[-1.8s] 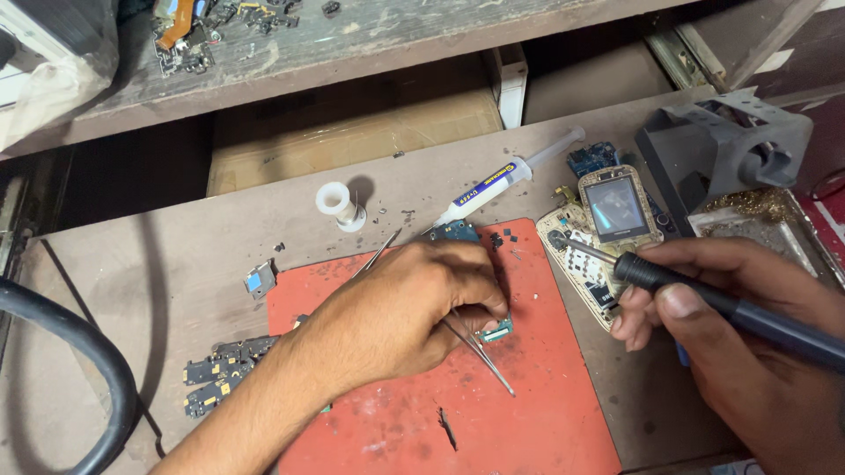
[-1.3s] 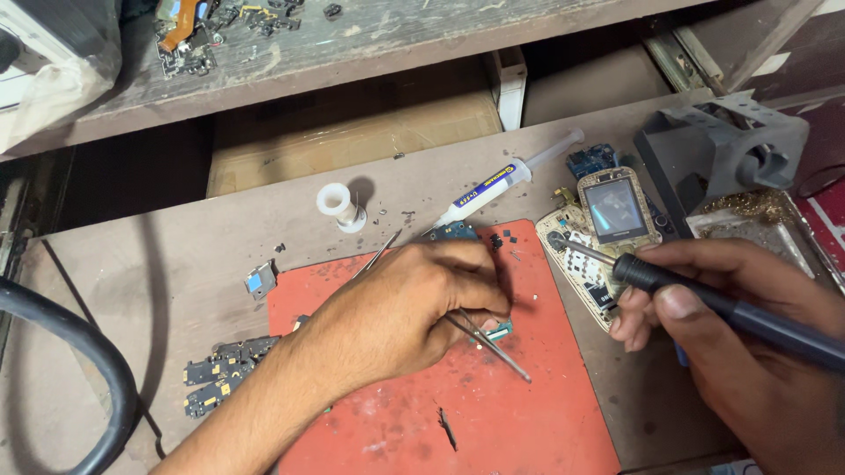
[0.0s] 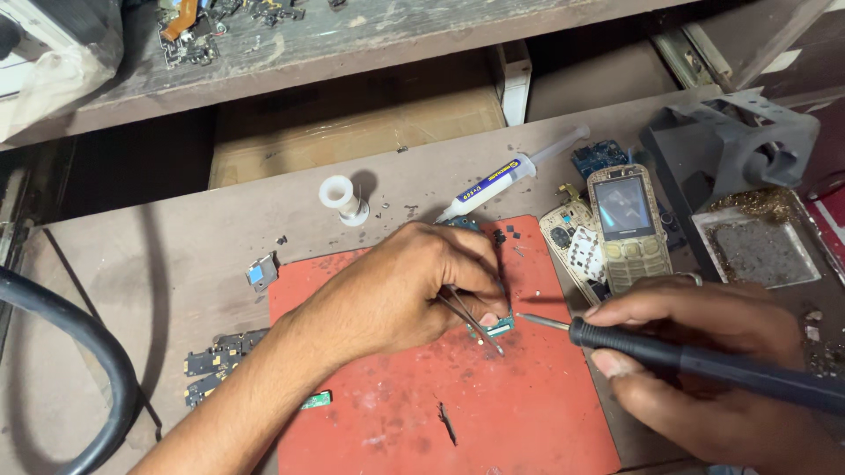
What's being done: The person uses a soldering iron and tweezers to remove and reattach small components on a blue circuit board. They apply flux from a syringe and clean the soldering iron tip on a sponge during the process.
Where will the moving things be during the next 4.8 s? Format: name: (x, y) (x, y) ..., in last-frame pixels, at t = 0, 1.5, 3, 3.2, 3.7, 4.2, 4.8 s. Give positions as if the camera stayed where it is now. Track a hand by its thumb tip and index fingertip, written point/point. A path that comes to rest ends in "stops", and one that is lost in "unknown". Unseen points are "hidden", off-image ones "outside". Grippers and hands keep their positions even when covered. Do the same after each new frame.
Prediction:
blue and black soldering iron: (687, 360) (637, 392) stops
right hand: (618, 368)/(597, 324) (553, 374)/(555, 362) (556, 373)/(561, 331) stops

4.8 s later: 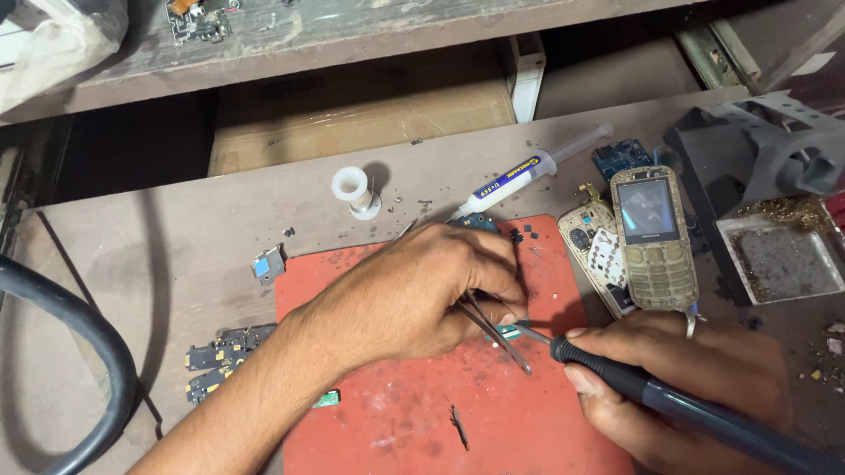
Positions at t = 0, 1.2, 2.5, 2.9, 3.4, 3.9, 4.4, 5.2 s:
blue and black soldering iron: (663, 398) outside outside outside outside outside outside outside
metal tweezers: (492, 329) (465, 350) (443, 322) (438, 325) (441, 324) stops
long blue circuit board: (494, 277) (485, 299) (491, 279) stops
left hand: (506, 327)/(513, 313) (490, 342)/(500, 328) (493, 326)/(503, 312) stops
right hand: (582, 378)/(582, 336) outside (813, 229)/(824, 200) (820, 222)/(835, 194) (830, 221)/(839, 200) (825, 220)/(839, 194) (822, 217)/(828, 196) outside

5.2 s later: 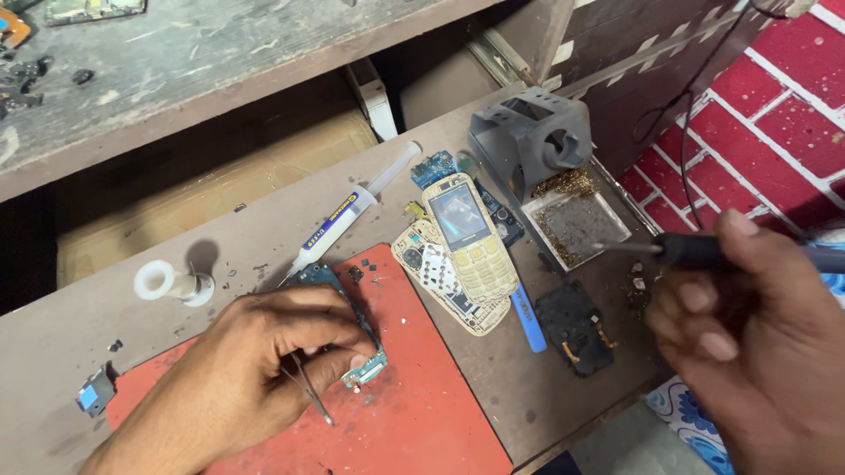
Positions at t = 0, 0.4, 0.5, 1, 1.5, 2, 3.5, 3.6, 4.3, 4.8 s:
blue and black soldering iron: (746, 255) (696, 251) (651, 242) (382, 136) (303, 137) (296, 145) (301, 147) (302, 147) (305, 147) (491, 157)
metal tweezers: (308, 387) (316, 376) (318, 390) (326, 384) (340, 380) (355, 377) stops
long blue circuit board: (343, 325) (340, 327) (336, 327) (333, 328) (328, 333) (334, 332) stops
left hand: (358, 369)/(368, 349) (350, 365)/(360, 347) (348, 367)/(359, 351) (355, 367)/(355, 354) (342, 379)/(355, 351) stops
right hand: (739, 221)/(711, 251) (677, 227)/(639, 239) (635, 221)/(603, 224) (300, 194)/(298, 193) (236, 198)/(244, 206) (228, 207)/(243, 211) (238, 214)/(245, 210) (238, 214)/(245, 209) (243, 212)/(251, 208) (492, 173)/(479, 151)

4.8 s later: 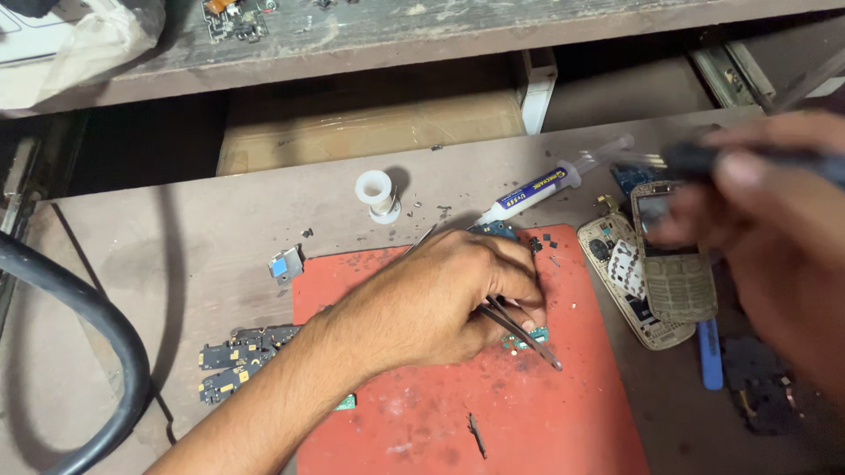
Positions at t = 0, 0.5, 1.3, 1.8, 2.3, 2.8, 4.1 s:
blue and black soldering iron: (746, 164) (714, 388) (686, 406) (687, 407) (695, 402) stops
right hand: (744, 179)/(727, 155) (642, 373)/(646, 336) (597, 373)/(610, 340) (597, 374)/(609, 340) (609, 374)/(616, 342) stops

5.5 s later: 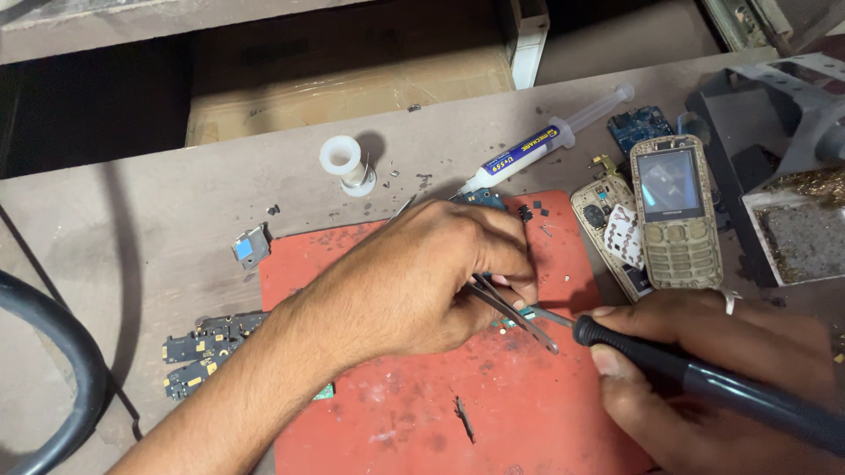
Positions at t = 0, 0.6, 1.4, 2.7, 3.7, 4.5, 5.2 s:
blue and black soldering iron: (693, 376) (691, 379) (689, 379) (683, 381) (685, 387) (683, 390) (688, 393)

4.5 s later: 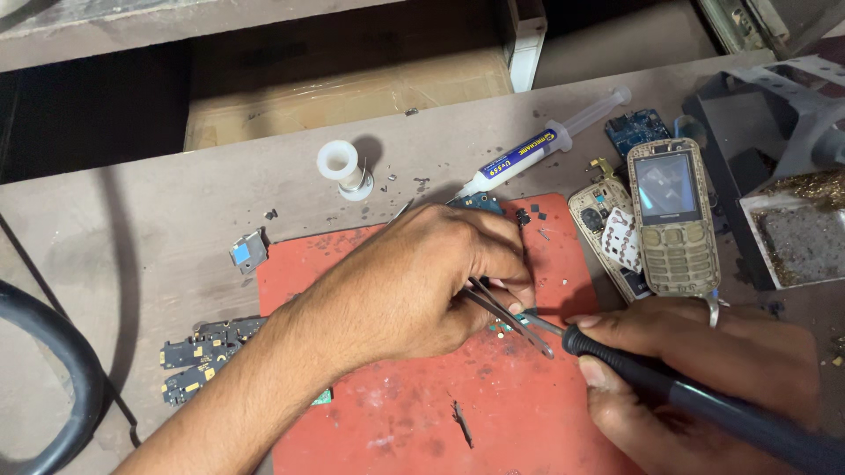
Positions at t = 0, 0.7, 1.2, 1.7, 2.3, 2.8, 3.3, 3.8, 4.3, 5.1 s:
blue and black soldering iron: (681, 393) (687, 397) (687, 395) (697, 392) (688, 394) (711, 376) (741, 341) (746, 336) (771, 330) (756, 332)
metal tweezers: (507, 315) (503, 315) (507, 317) (505, 317) (505, 320) (506, 320) (494, 321) (481, 335) (493, 359) (468, 356)
long blue circuit board: (494, 260) (492, 260) (494, 261) (494, 260) (494, 262) (495, 261) (504, 280) (500, 268) (516, 284) (482, 275)
left hand: (492, 312)/(517, 295) (493, 314)/(518, 297) (493, 313)/(521, 295) (490, 313)/(518, 297) (491, 313)/(518, 298) (489, 310)/(521, 296) (482, 292)/(534, 279) (441, 276)/(516, 268) (502, 316)/(512, 263) (469, 328)/(437, 267)
right hand: (593, 367)/(592, 322) (599, 366)/(603, 326) (598, 362)/(599, 323) (603, 361)/(608, 321) (601, 361)/(602, 325) (623, 351)/(623, 320) (665, 330)/(662, 300) (670, 317)/(665, 292) (690, 302)/(682, 278) (680, 312)/(676, 281)

